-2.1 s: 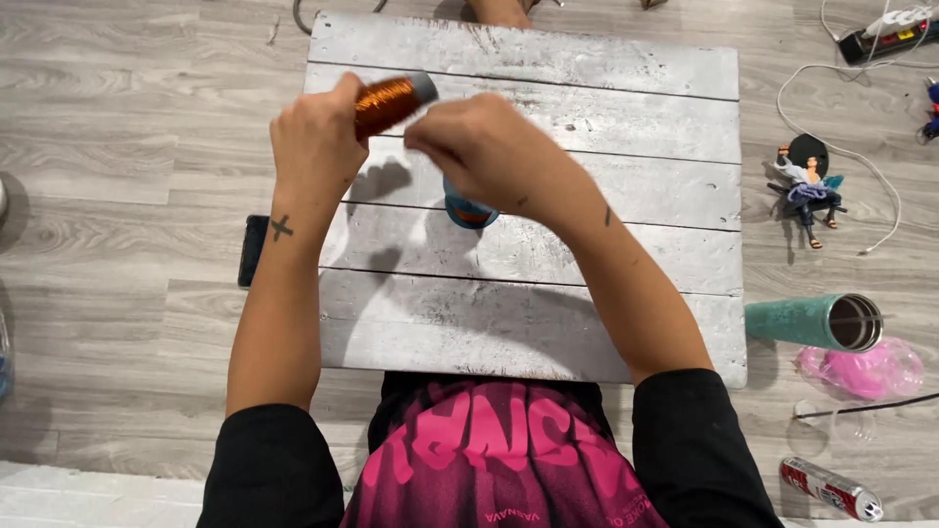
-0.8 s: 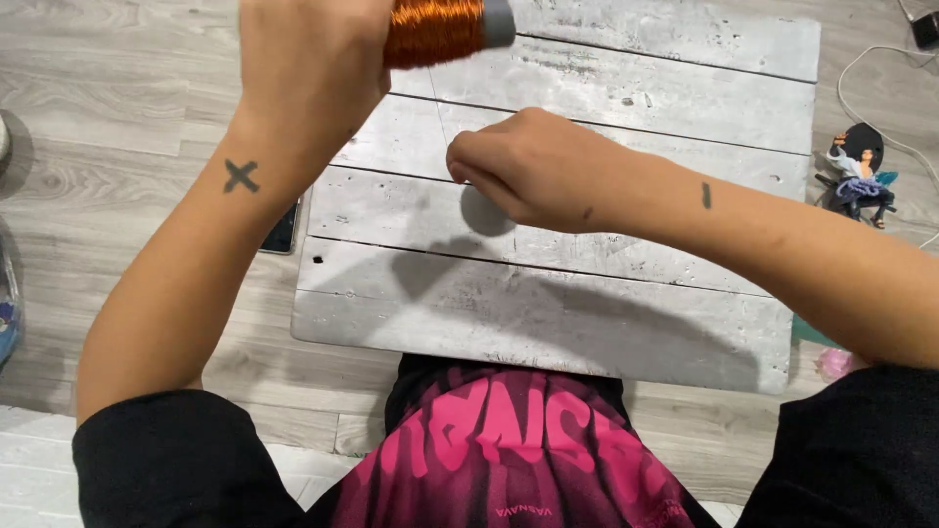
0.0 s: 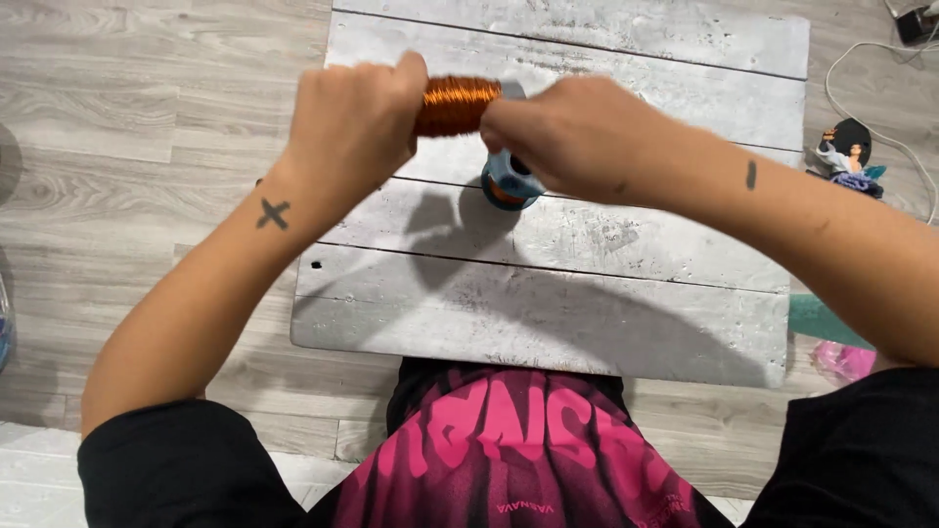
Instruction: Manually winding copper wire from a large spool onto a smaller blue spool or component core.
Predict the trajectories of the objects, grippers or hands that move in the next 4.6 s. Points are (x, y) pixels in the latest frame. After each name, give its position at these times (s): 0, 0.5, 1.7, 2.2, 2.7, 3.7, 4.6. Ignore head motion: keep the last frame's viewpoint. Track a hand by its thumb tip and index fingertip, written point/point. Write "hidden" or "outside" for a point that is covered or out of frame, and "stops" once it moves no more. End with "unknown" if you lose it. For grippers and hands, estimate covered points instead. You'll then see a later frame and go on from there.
gray tube wound with copper wire: (452, 107) (427, 115) (382, 63) (416, 84) (433, 129) (446, 131) (412, 102)
left hand: (409, 93)/(397, 89) (448, 133)/(438, 116) (391, 72)/(378, 54) (379, 106)/(379, 83) (431, 129)/(436, 108) (440, 137)/(443, 110) (439, 95)/(410, 73)
right hand: (506, 142)/(499, 141) (494, 142)/(469, 136) (444, 130)/(448, 131) (484, 134)/(482, 142) (478, 92)/(462, 104) (502, 110)/(478, 110) (458, 137)/(438, 137)

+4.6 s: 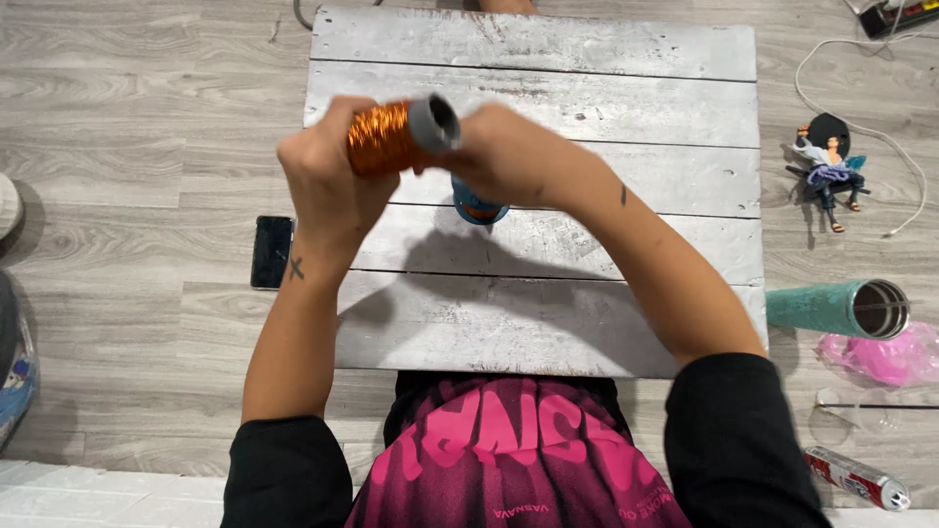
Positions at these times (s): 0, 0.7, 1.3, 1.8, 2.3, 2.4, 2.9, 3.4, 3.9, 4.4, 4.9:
gray tube wound with copper wire: (389, 138) (406, 94) (450, 195) (447, 184) (414, 169) (425, 160) (477, 234) (432, 116) (479, 202) (458, 180) (444, 158)
left hand: (414, 129)/(384, 113) (380, 84)/(365, 71) (407, 195)/(402, 180) (406, 167)/(399, 179) (388, 168)/(388, 162) (391, 162)/(383, 150) (424, 224)/(423, 235) (369, 112)/(362, 108) (431, 168)/(413, 182) (408, 155)/(403, 175) (407, 144)/(390, 147)
right hand: (434, 165)/(416, 167) (475, 145)/(458, 163) (484, 161)/(475, 151) (469, 183)/(487, 180) (453, 222)/(456, 237) (442, 244)/(442, 245) (525, 208)/(519, 205) (445, 279)/(448, 271) (461, 166)/(458, 169) (488, 170)/(502, 162) (464, 234)/(462, 249)

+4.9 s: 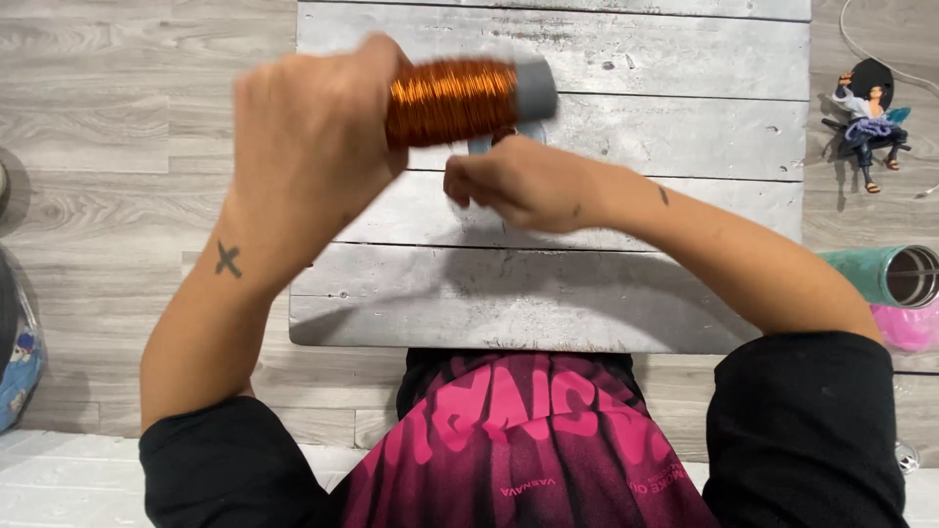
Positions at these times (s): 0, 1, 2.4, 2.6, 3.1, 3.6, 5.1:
gray tube wound with copper wire: (449, 101) (451, 154) (448, 49) (406, 25) (476, 151) hidden (483, 177)
left hand: (404, 84)/(382, 89) (402, 133)/(390, 133) (469, 90)/(457, 72) (435, 20)/(421, 14) (440, 104)/(419, 103) unknown
right hand: (473, 193)/(471, 210) (534, 148)/(523, 150) (495, 152)/(489, 148) (489, 149)/(489, 150) (545, 11)/(537, 21) (510, 138)/(513, 137) (512, 112)/(535, 118)

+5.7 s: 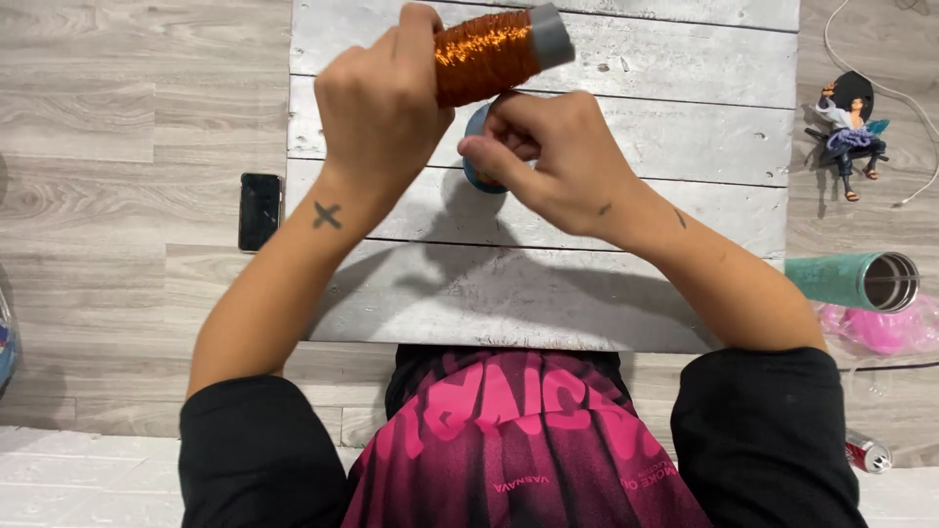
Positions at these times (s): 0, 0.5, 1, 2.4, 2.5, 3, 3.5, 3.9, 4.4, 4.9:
gray tube wound with copper wire: (481, 57) (521, 44) (510, 119) (341, 30) (388, 37) (426, 80) (408, 11) (475, 217) (456, 44) (484, 83)
left hand: (423, 53)/(429, 26) (484, 149)/(480, 32) (473, 43)/(469, 45) (399, 53)/(347, 15) (414, 81)/(399, 16) (447, 129)/(369, 86) (446, 57)/(416, 12) (415, 205)/(406, 193) (452, 91)/(448, 58) (424, 83)/(414, 79)
right hand: (469, 150)/(493, 162) (500, 73)/(503, 68) (479, 113)/(518, 111) (495, 111)/(494, 132) (512, 94)/(509, 118) (455, 68)/(470, 77) (500, 141)/(493, 170) (496, 88)/(509, 86) (500, 141)/(488, 158) (486, 182)/(502, 188)

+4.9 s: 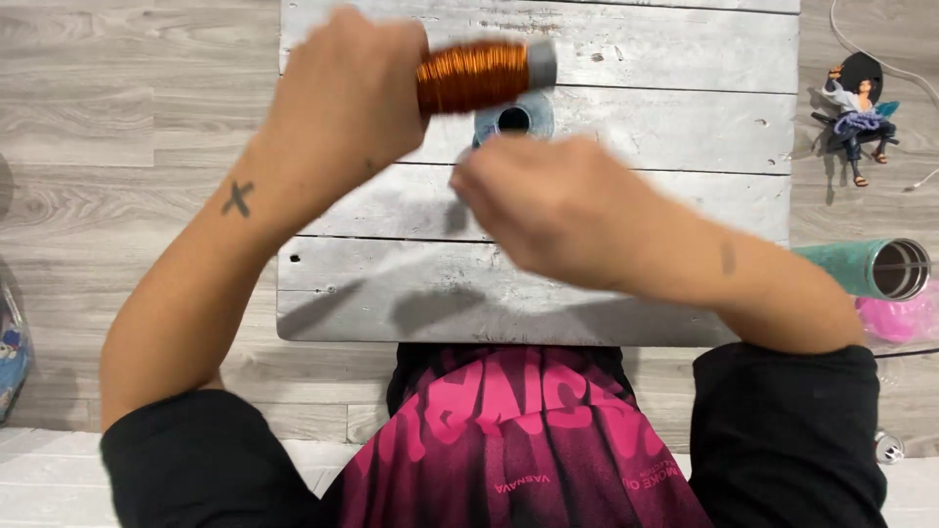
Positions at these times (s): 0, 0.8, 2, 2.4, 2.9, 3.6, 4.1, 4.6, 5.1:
gray tube wound with copper wire: (469, 78) (432, 15) (480, 159) (465, 75) (453, 43) (500, 213) (471, 64) outside (432, 16)
left hand: (407, 80)/(397, 76) (386, 38)/(391, 27) (420, 186)/(415, 149) (425, 118)/(396, 85) (427, 88)/(394, 26) (443, 228)/(450, 169) (444, 109)/(402, 50) (407, 52)/outside (345, 16)/(373, 6)
right hand: (469, 182)/(486, 188) (452, 177)/(449, 203) (490, 79)/(507, 82) (467, 100)/(470, 104) (466, 170)/(457, 166) (520, 62)/(533, 70) (487, 116)/(484, 125) (486, 45)/(467, 5) (473, 105)/outside

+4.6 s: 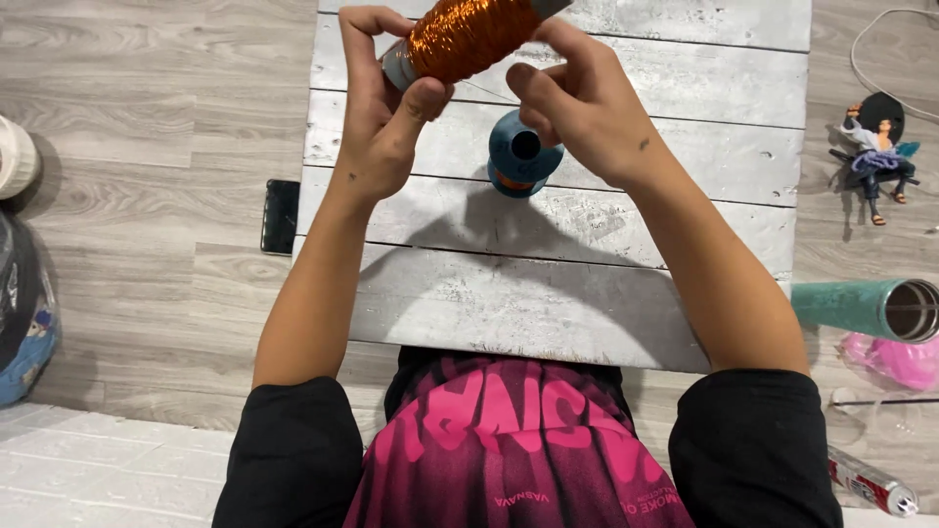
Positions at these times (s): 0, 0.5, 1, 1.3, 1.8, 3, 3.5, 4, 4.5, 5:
gray tube wound with copper wire: (469, 32) (462, 56) (464, 54) (462, 52) (431, 46) (465, 83) (487, 196) (464, 104) (450, 120) (478, 103)
left hand: (439, 86)/(406, 26) (387, 55)/(410, 46) (392, 49)/(425, 45) (438, 92)/(431, 62) (404, 69)/(444, 37) (463, 88)/(452, 69) (461, 150)/(473, 124) (444, 75)/(442, 80) (383, 94)/(417, 84) (459, 61)/(456, 68)
right hand: (509, 83)/(494, 48) (494, 135)/outside (503, 93)/(499, 21) (506, 96)/(504, 22) (486, 104)/(508, 0) (510, 170)/(495, 164) (520, 131)/(513, 133) (480, 188)/(481, 188) (500, 157)/(491, 141) (487, 187)/(479, 182)

